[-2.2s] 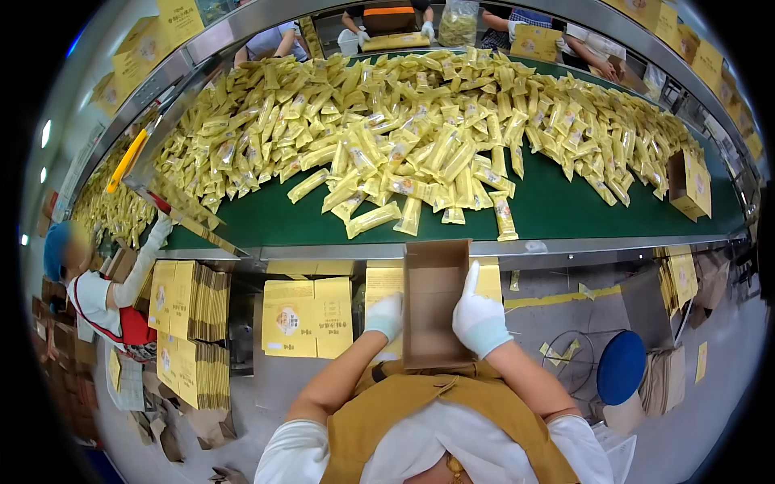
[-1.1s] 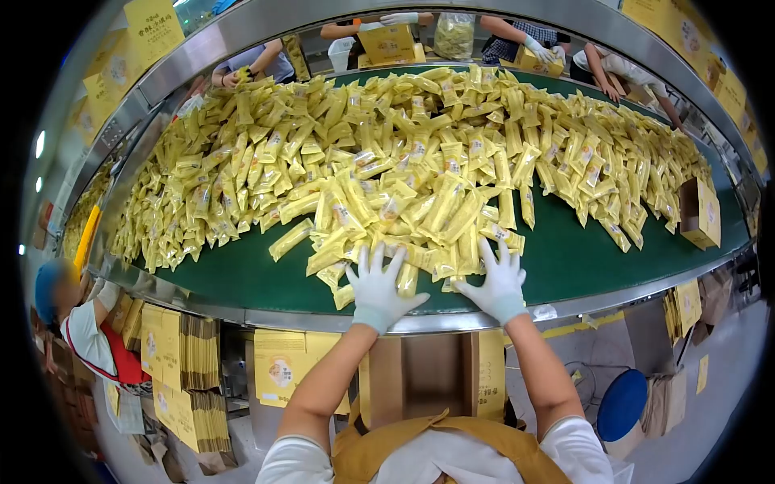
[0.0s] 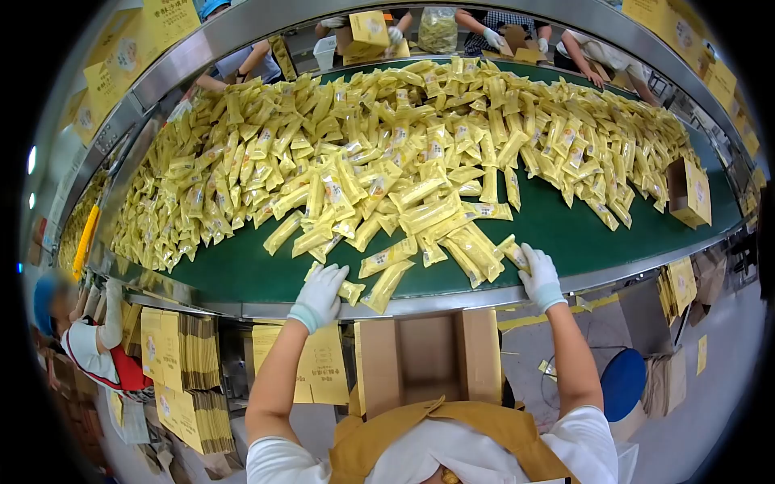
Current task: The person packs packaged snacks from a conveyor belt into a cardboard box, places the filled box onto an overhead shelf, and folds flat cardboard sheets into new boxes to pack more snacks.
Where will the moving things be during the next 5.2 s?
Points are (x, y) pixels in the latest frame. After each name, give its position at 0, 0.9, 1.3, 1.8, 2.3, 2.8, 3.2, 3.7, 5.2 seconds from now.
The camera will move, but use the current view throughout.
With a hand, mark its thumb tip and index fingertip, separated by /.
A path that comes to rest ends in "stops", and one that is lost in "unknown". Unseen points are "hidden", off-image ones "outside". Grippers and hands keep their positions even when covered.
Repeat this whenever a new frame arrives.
bunch of yellow snack packets: (341, 288) (393, 270) (368, 269) (375, 283) (431, 237) (414, 251) (383, 269) (344, 287) (438, 340)
bunch of yellow snack packets: (516, 255) (462, 247) (476, 260) (475, 243) (474, 249) (480, 265) (485, 258) (474, 311) (426, 389)
left hand: (340, 296)/(346, 268) (403, 289)/(382, 257) (368, 273)/(370, 251) (387, 303)/(368, 259) (446, 266)/(427, 212) (417, 284)/(406, 234) (395, 296)/(371, 241) (361, 311)/(321, 251) (438, 347)/(442, 318)
right hand: (523, 274)/(525, 245) (458, 264)/(467, 250) (481, 268)/(483, 255) (469, 277)/(485, 237) (466, 276)/(479, 237) (480, 295)/(485, 255) (477, 283)/(493, 228) (469, 346)/(478, 272) (421, 403)/(422, 375)

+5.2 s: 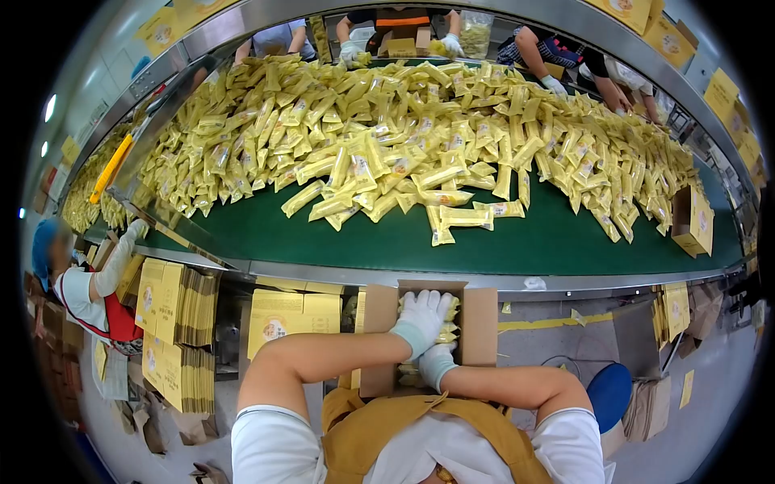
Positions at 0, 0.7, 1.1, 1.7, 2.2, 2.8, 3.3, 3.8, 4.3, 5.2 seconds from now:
bunch of yellow snack packets: hidden hidden hidden (348, 205) (371, 245) (365, 224) (358, 213) (363, 231) (366, 247) (361, 224)
bunch of yellow snack packets: hidden hidden hidden (470, 206) (497, 246) (486, 233) (480, 224) (485, 232) (467, 209) (495, 240)
left hand: (438, 323)/(446, 295) (423, 335)/(428, 292) (406, 328)/(398, 291) (363, 201)/(347, 187) (386, 271)/(364, 223) (384, 225)/(369, 208) (371, 230)/(353, 215) (355, 239)/(358, 221) (376, 275)/(354, 226) (370, 251)/(348, 196)
right hand: (413, 382)/(417, 354) (433, 366)/(428, 344) (455, 332)/(467, 300) (449, 203)/(456, 191) (484, 243)/(500, 217) (483, 251)/(488, 226) (478, 241)/(486, 223) (496, 237)/(494, 227) (465, 234)/(471, 194) (486, 263)/(502, 232)

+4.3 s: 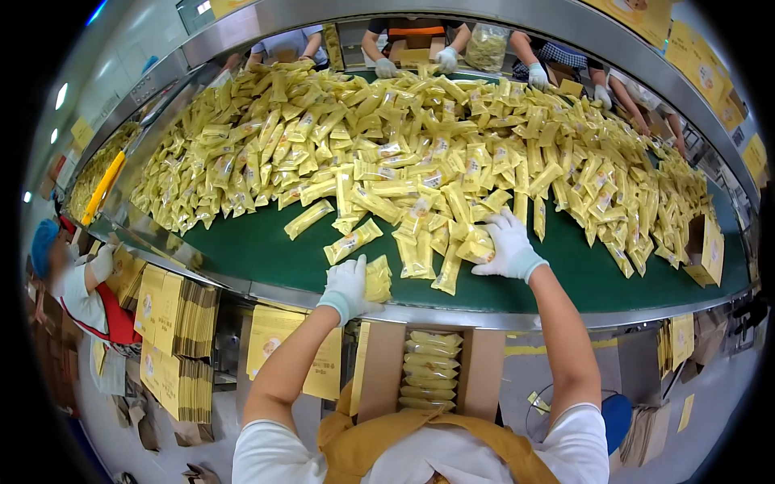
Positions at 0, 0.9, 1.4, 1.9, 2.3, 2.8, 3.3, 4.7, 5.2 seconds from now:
bunch of yellow snack packets: (371, 280) (366, 254) (365, 255) (382, 325) (447, 363) (448, 362) (445, 352) (434, 349) (434, 349)
bunch of yellow snack packets: (480, 244) (507, 278) (534, 279) (444, 367) (417, 406) (417, 412) (423, 405) (426, 397) (426, 397)
bunch of yellow snack packets: hidden hidden hidden hidden hidden hidden hidden (376, 266) (425, 244)
bunch of yellow snack packets: hidden hidden hidden hidden hidden hidden hidden (498, 282) (487, 261)
left hand: (380, 309)/(360, 255) (375, 283)/(354, 223) (378, 285)/(356, 230) (392, 341)/(388, 287) (444, 400)/(446, 315) (446, 377)/(453, 328) (431, 375)/(444, 339) (379, 279)/(372, 255) (434, 259)/(415, 241)
right hand: (476, 271)/(485, 227) (496, 302)/(514, 269) (522, 301)/(544, 273) (454, 397)/(446, 370) (413, 402)/(400, 379) (413, 428)/(408, 389) (427, 420)/(417, 389) (495, 295)/(495, 271) (486, 279)/(498, 263)

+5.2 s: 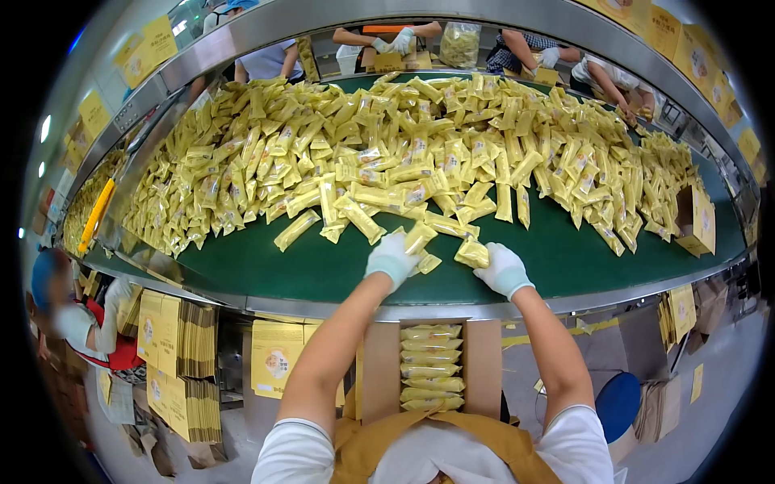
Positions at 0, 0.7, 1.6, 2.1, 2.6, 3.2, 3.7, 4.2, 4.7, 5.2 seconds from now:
yellow cardboard box: (432, 367) (432, 367) (432, 367) (432, 367) (432, 367) (432, 367) (431, 374) (452, 345) (439, 136) outside
bunch of yellow snack packets: (413, 243) (349, 258) (371, 276) (370, 272) (367, 267) (438, 372) (430, 349) hidden hidden hidden
bunch of yellow snack packets: (475, 253) (426, 274) (483, 275) (489, 257) (428, 392) (440, 415) (434, 413) hidden hidden hidden
left hand: (422, 257)/(402, 241) (354, 271)/(337, 260) (366, 294)/(359, 262) (374, 289)/(362, 258) (368, 295)/(347, 253) (445, 399)/(451, 360) (453, 414)/(455, 363) (399, 382)/(396, 354) (388, 223)/(371, 173) outside
right hand: (475, 271)/(485, 254) (441, 275)/(438, 268) (482, 299)/(491, 253) (478, 280)/(499, 241) (423, 414)/(413, 378) (451, 421)/(458, 410) (444, 329)/(457, 318) (516, 315)/(518, 312) (618, 170)/(579, 136) outside

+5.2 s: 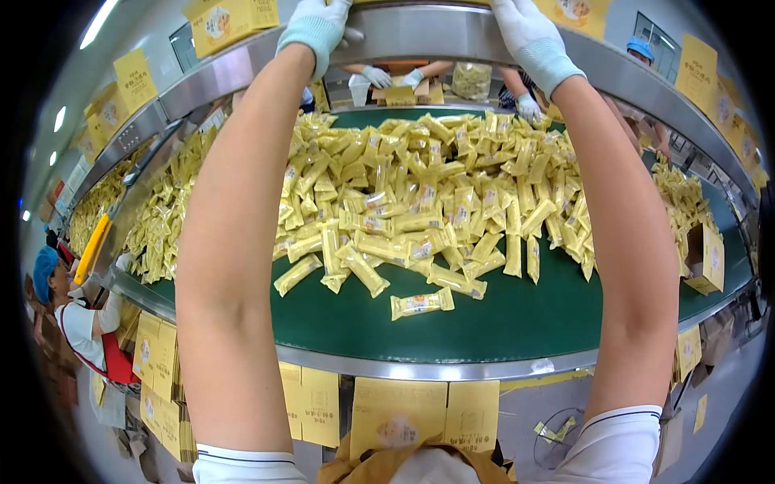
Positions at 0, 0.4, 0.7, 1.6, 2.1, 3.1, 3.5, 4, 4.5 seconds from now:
yellow cardboard box: (418, 2) hidden hidden outside outside outside outside hidden hidden
yellow cardboard box: (425, 417) (425, 417) (425, 417) (478, 425) (458, 437) (433, 430) (462, 415) (431, 419) (423, 429)
left hand: outside (405, 279)/(400, 238) (365, 412)/(349, 396) outside outside outside/(447, 434) (390, 426)/(410, 389) (395, 411)/(387, 413) (367, 425)/(373, 414)
right hand: outside (504, 210)/(505, 176) (503, 409)/(512, 397) (554, 412)/(554, 388) (518, 436)/(526, 417) (458, 446)/(493, 404) (502, 419)/(508, 397) (442, 443)/(476, 410) (480, 429)/(485, 409)

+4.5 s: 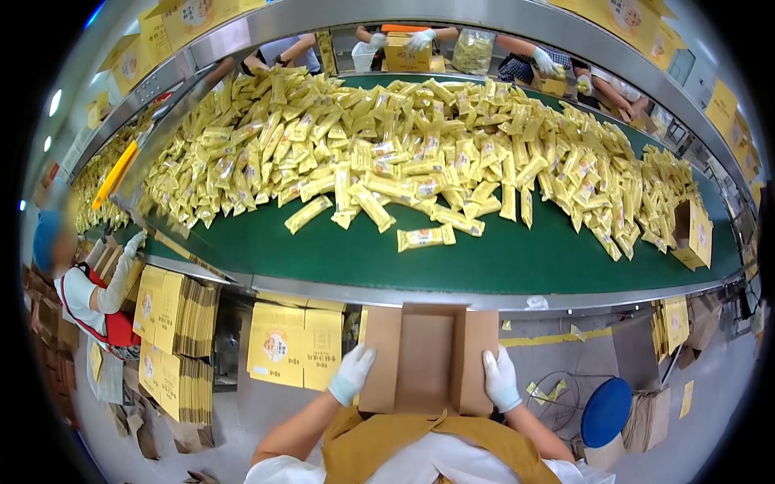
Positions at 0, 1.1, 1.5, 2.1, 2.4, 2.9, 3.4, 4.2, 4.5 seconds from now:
bunch of yellow snack packets: hidden (399, 219) (380, 243) (378, 246) (388, 244) (398, 246) (435, 274) (401, 265) (369, 262)
bunch of yellow snack packets: hidden (485, 210) (501, 237) (508, 254) (509, 255) (514, 253) (472, 263) (497, 262) (418, 249)
left hand: (376, 350)/(381, 343) (417, 222)/(412, 200) (392, 272)/(389, 230) (367, 258)/(373, 237) (387, 256)/(387, 235) (396, 263)/(392, 242) (432, 288)/(437, 268) (399, 297)/(399, 244) (374, 290)/(362, 241)
right hand: (484, 355)/(487, 338) (457, 220)/(464, 205) (495, 240)/(507, 217) (525, 264)/(513, 239) (519, 269)/(518, 247) (521, 265)/(521, 247) (477, 281)/(483, 264) (492, 290)/(513, 261) (415, 276)/(435, 252)

